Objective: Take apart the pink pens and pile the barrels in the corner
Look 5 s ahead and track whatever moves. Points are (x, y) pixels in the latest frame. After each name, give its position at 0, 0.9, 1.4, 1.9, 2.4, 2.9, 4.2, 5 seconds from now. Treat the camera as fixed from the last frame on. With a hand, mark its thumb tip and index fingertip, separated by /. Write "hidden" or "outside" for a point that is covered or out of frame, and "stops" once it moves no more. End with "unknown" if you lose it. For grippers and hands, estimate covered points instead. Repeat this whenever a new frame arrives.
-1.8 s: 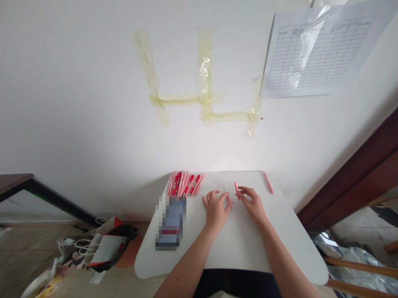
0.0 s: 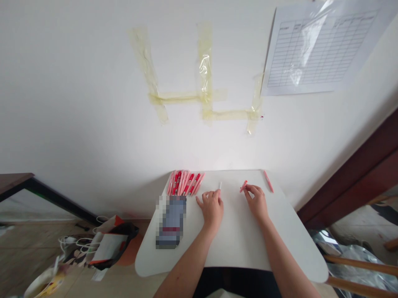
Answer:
pink pen barrel: (243, 187) (243, 188) (240, 191) (237, 193) (235, 192) (234, 193) (241, 192) (237, 192)
thin white pen refill: (220, 187) (228, 188) (228, 191) (227, 193) hidden hidden (229, 192) (227, 193)
left hand: (218, 200)/(221, 192) (213, 193)/(216, 190) (215, 194)/(219, 191) (217, 196)/(221, 192) (220, 196)/(223, 194) (221, 197)/(224, 195) (215, 195)/(219, 192) (217, 196)/(222, 193)

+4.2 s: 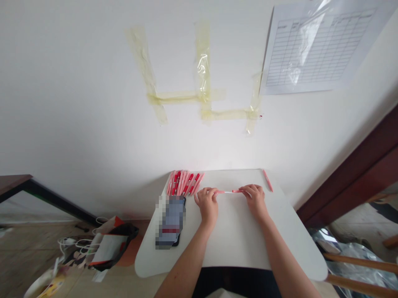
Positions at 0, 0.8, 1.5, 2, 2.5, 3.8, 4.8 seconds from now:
pink pen barrel: (240, 191) (237, 192) (234, 194) (234, 194) (233, 194) (248, 188) (244, 187)

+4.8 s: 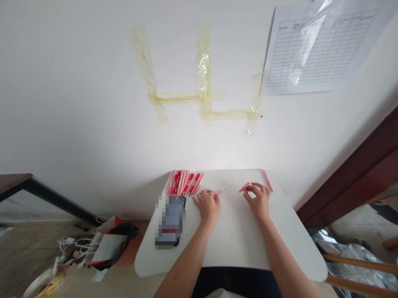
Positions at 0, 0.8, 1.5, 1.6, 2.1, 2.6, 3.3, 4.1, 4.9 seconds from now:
pink pen barrel: (244, 187) (243, 190) (241, 191) (241, 190) (238, 193) (240, 189) (247, 185) stops

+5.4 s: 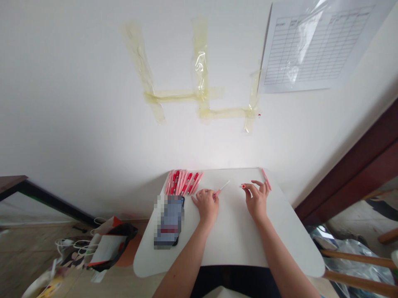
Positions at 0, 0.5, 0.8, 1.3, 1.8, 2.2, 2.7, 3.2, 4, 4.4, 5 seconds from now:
pink pen barrel: (243, 186) (241, 188) (239, 186) (239, 185) (238, 189) (234, 189) (231, 198) (231, 196) (232, 195) (229, 195) (229, 193)
small pink pen tip section: (218, 192) (218, 192) (218, 192) (218, 192) (219, 192) (220, 194) hidden hidden hidden hidden (224, 199)
left hand: (215, 195)/(215, 195) (216, 195)/(215, 195) (215, 196)/(215, 195) (215, 195)/(215, 195) (216, 194)/(215, 195) (222, 197)/(221, 190) (228, 201)/(228, 200) (226, 201)/(227, 198) (226, 201)/(227, 199) (221, 195)/(224, 194) (220, 192)/(223, 188)
right hand: (246, 187)/(243, 187) (244, 188)/(240, 188) (243, 189)/(241, 188) (243, 188)/(241, 186) (242, 189)/(238, 188) (241, 191)/(235, 189) (238, 193)/(233, 190) (236, 192)/(237, 191) (239, 189)/(240, 189) (237, 196)/(234, 195) (233, 198)/(230, 196)

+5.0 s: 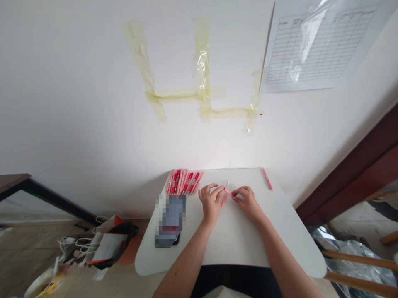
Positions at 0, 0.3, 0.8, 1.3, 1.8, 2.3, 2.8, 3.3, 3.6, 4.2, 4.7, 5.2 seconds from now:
pink pen barrel: (229, 193) (234, 188) (241, 183) (241, 183) (241, 183) (241, 183) (240, 181) (243, 183) (241, 187) (237, 191) (235, 192) (233, 193)
thin white pen refill: (228, 185) (229, 190) (236, 197) (237, 200) (237, 201) (238, 202) (241, 203) (234, 193) (228, 189) (226, 192) hidden hidden
small pink pen tip section: (225, 199) (226, 199) (225, 197) (226, 197) (225, 199) (227, 201) (232, 204) (225, 197) (220, 192) stops
left hand: (221, 192)/(224, 188) (227, 199)/(225, 196) (225, 197)/(224, 198) (226, 198)/(225, 198) (224, 201)/(226, 199) (229, 202)/(229, 202) (236, 203)/(234, 203) (227, 197)/(227, 196) (221, 193)/(221, 192) (221, 195)/(222, 195) stops
right hand: (234, 197)/(231, 196) (236, 193)/(235, 191) (243, 188)/(241, 188) (243, 188)/(241, 188) (244, 187)/(241, 188) (244, 187)/(241, 188) (241, 185)/(238, 186) (248, 186)/(245, 185) (247, 187)/(243, 187) (243, 189)/(238, 188) (240, 191)/(235, 190) (237, 191)/(233, 191)

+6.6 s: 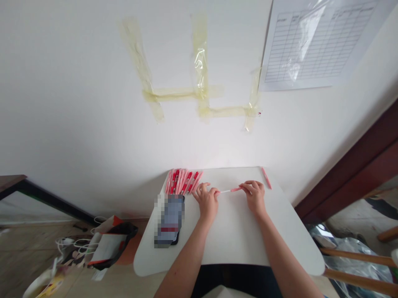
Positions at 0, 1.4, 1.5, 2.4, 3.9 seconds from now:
thin white pen refill: (226, 191) (215, 184) (216, 183) hidden (216, 182)
small pink pen tip section: (218, 193) (233, 181) (230, 177) hidden (221, 194)
left hand: (217, 193)/(219, 194) (216, 193)/(214, 190) (220, 195)/(219, 190) (232, 178)/(233, 176) (222, 196)/(222, 196)
right hand: (244, 186)/(239, 186) (245, 185)/(245, 185) (244, 185)/(244, 185) (246, 186)/(245, 186) (233, 185)/(232, 186)

